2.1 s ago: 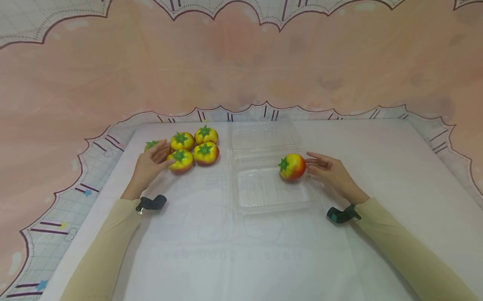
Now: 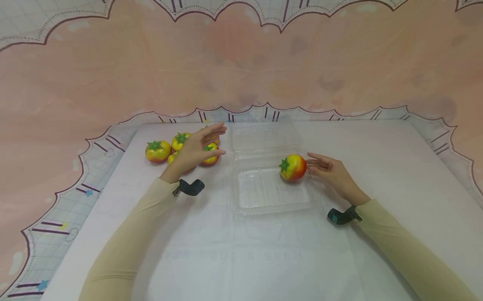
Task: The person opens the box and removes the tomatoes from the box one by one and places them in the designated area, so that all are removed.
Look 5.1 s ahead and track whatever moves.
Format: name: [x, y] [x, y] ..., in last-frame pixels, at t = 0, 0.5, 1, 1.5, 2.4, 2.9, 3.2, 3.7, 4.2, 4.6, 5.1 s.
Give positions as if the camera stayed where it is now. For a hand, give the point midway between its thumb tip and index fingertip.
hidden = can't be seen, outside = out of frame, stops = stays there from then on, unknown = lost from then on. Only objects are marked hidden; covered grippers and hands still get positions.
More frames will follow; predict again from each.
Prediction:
left hand: [217, 138] [232, 138] [251, 142] [270, 149] [281, 160] [285, 160] stops

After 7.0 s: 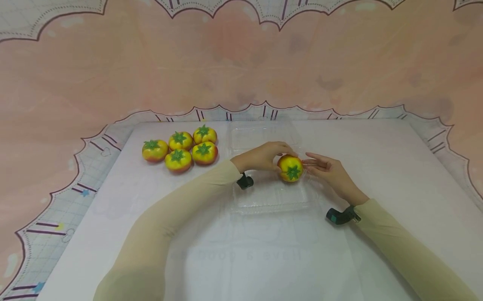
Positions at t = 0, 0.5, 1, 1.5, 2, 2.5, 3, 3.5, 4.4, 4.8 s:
yellow-red tomato with green stem: [290, 169] [289, 169] [291, 172] [292, 173] [292, 174] [292, 174] [292, 171] [291, 167] [287, 162] [284, 158]
left hand: [282, 164] [282, 165] [283, 166] [282, 169] [283, 169] [282, 169] [282, 167] [280, 165] [275, 160] [272, 157]

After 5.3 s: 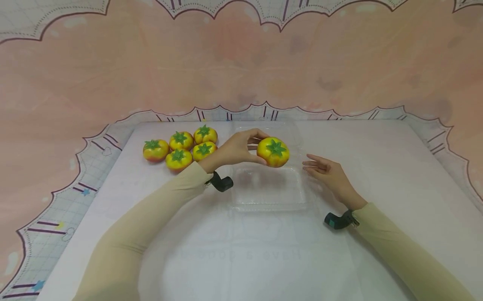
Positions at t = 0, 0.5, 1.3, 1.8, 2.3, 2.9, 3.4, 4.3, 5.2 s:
yellow-red tomato with green stem: [273, 152] [259, 146] [225, 143] [210, 146] [198, 148] [180, 150] [169, 150] [148, 151] [146, 160]
left hand: [261, 151] [246, 144] [212, 145] [197, 147] [184, 149] [168, 151] [157, 150] [137, 151] [133, 159]

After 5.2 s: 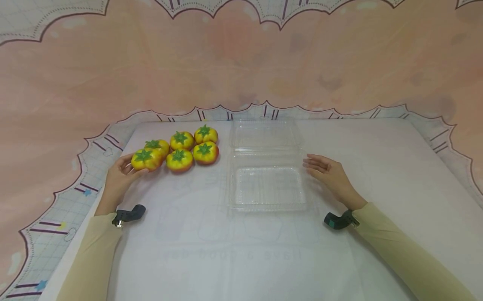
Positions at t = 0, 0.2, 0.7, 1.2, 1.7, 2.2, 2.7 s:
yellow-red tomato with green stem: [146, 160] [146, 161] [148, 165] [151, 169] stops
left hand: [134, 160] [133, 160] [135, 165] [140, 168] stops

